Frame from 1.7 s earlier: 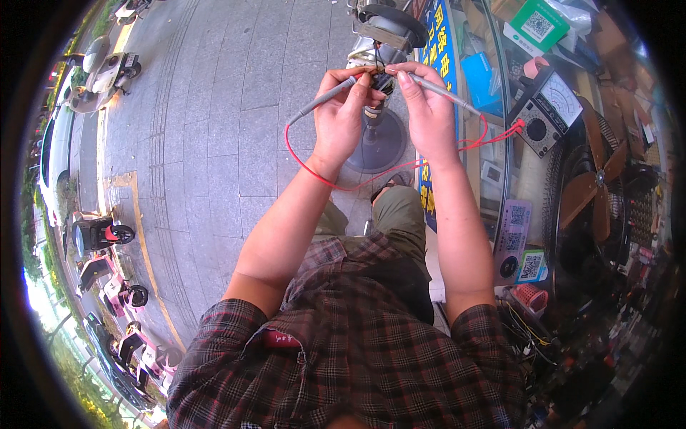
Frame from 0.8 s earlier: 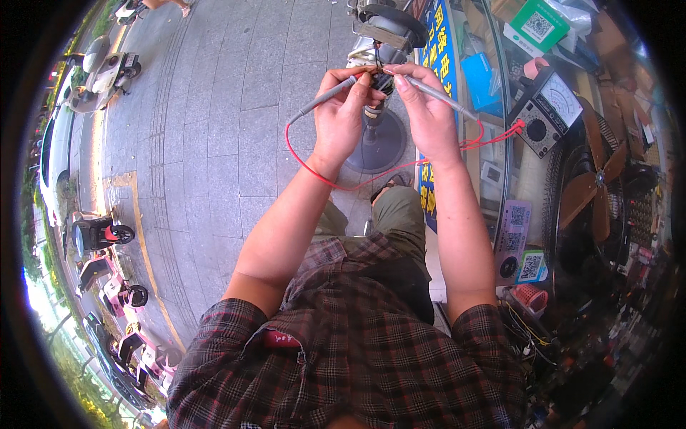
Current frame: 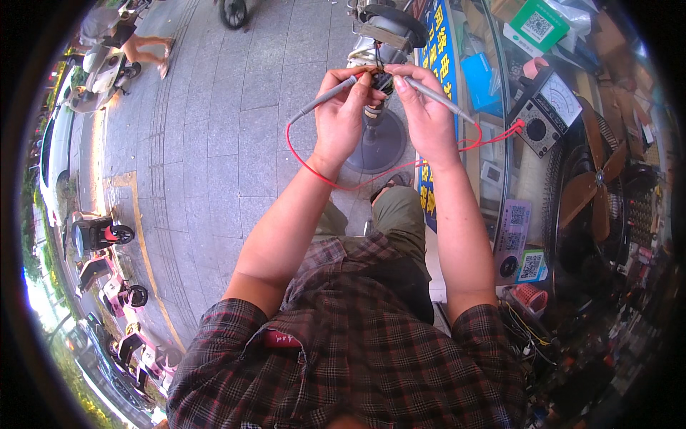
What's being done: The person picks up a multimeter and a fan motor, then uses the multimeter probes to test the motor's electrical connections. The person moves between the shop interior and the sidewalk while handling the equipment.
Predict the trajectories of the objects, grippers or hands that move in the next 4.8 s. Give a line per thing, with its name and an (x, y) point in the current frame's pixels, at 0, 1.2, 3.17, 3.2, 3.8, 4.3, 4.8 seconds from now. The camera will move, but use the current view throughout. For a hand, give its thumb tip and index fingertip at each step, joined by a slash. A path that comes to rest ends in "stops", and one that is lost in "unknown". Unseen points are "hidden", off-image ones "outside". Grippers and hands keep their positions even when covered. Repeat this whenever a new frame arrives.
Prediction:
gray test probe with red lead: (439, 99) (449, 91) (435, 97) (436, 97) (423, 100) (418, 102) (432, 102)

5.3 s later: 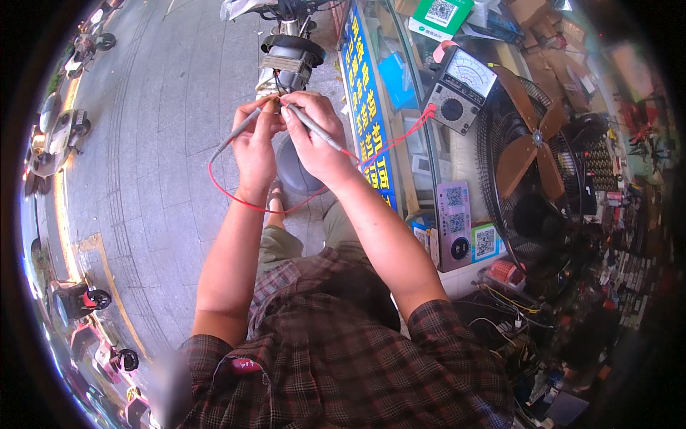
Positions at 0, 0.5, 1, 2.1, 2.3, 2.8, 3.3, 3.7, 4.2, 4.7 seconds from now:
gray test probe with red lead: (315, 128) (318, 130) (444, 153) (427, 121) (428, 120) (456, 93) (464, 91) (477, 102) (359, 130) (332, 119)
right hand: (287, 112)/(288, 100) (290, 117)/(292, 108) (436, 151)/(436, 139) (455, 115)/(448, 104) (453, 117)/(451, 104) (452, 101)/(464, 103) (450, 101)/(456, 104) (459, 102)/(460, 112) (329, 117)/(327, 109) (302, 107)/(305, 92)

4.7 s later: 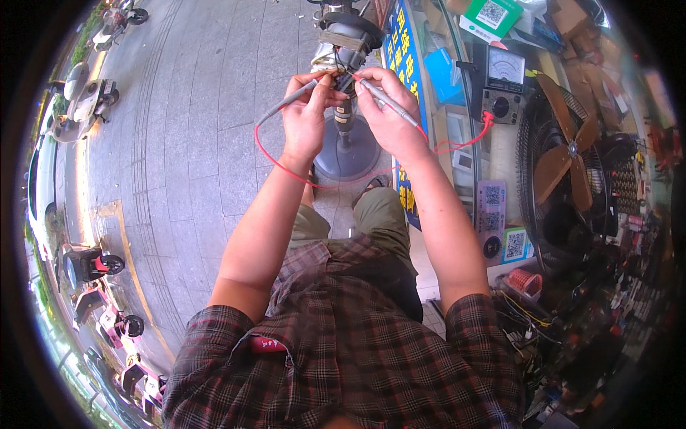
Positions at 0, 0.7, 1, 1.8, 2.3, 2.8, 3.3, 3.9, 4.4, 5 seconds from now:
gray test probe with red lead: (388, 102) (377, 101) (373, 103) (390, 97) (395, 92) (395, 95) (389, 98) (389, 100) (377, 100) (374, 100)

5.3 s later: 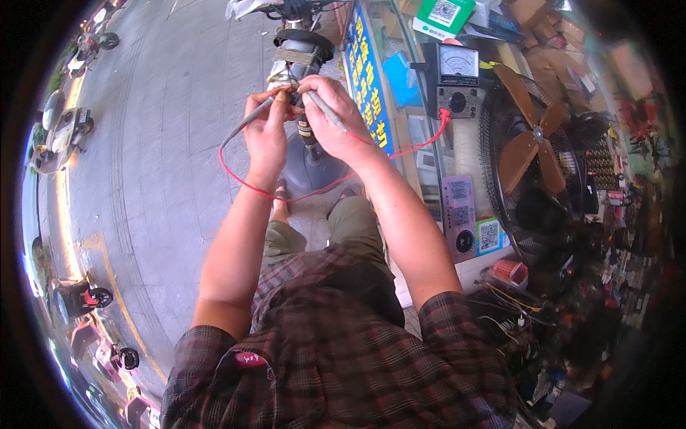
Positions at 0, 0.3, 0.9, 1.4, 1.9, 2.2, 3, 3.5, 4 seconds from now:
gray test probe with red lead: (249, 119) (249, 119) (249, 119) (248, 118) (248, 115) (250, 177) hidden hidden hidden
gray test probe with red lead: (327, 110) (329, 110) (324, 110) (321, 111) (317, 111) (344, 180) (353, 186) (354, 192) hidden
left hand: (281, 94)/(280, 91) (284, 94)/(281, 92) (281, 92)/(280, 91) (282, 93)/(279, 92) (281, 91)/(278, 90) (287, 148)/(286, 140) (273, 247)/(263, 241) (260, 230)/(252, 226) (309, 144)/(303, 133)
right hand: (310, 101)/(306, 90) (313, 100)/(306, 87) (309, 102)/(304, 90) (306, 103)/(304, 91) (303, 100)/(301, 87) (329, 168)/(318, 153) (350, 195)/(353, 195) (366, 199)/(374, 191) (354, 229)/(357, 230)

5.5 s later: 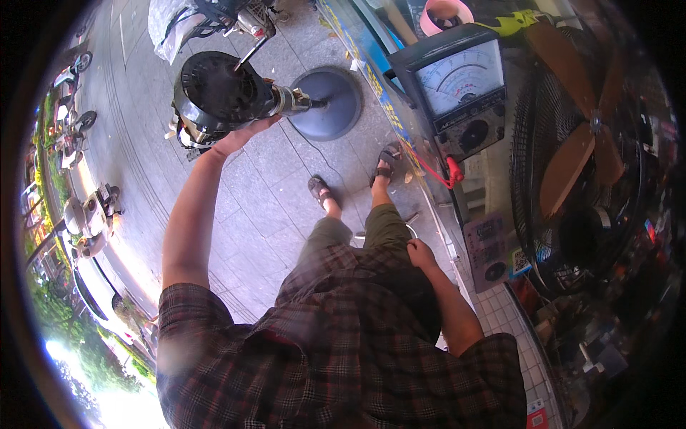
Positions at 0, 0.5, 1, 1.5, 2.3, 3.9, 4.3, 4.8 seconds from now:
pedestal fan with exposed motor: (236, 102) (231, 63) (230, 53) stops
black power cord: (327, 161) (327, 161) (327, 161) (327, 161) (313, 129) (246, 128) (248, 142) (265, 95)
left hand: (276, 120)/(270, 85) (259, 87)/(255, 61) (288, 160)/(276, 149) (291, 234)/(285, 227) (289, 104)/(286, 90) (188, 97)/(186, 91) (213, 127)/(215, 106) (259, 220)/(258, 210)
right hand: (408, 243)/(408, 241) (404, 243)/(404, 244) (403, 252)/(405, 250) (408, 235)/(408, 221) (460, 228)/(466, 230) (455, 213)/(466, 218) (457, 213)/(465, 218) (432, 271)/(442, 269)

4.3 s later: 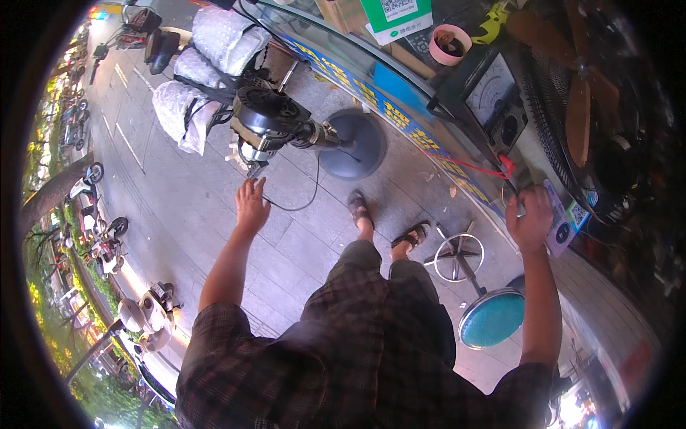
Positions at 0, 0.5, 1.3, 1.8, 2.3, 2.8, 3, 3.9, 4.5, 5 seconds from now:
black power cord: (300, 208) (298, 162) stops
left hand: (266, 202)/(262, 182) (334, 276)/(329, 267) (343, 279)/(342, 275) (348, 271)/(344, 267) (354, 291)/(350, 296) (344, 295)/(337, 289) (342, 296)/(336, 293) (342, 286)/(335, 282) (347, 231)/(343, 228) (323, 263)/(318, 262)
right hand: (514, 196)/(522, 198) (519, 247)/(525, 241) unknown

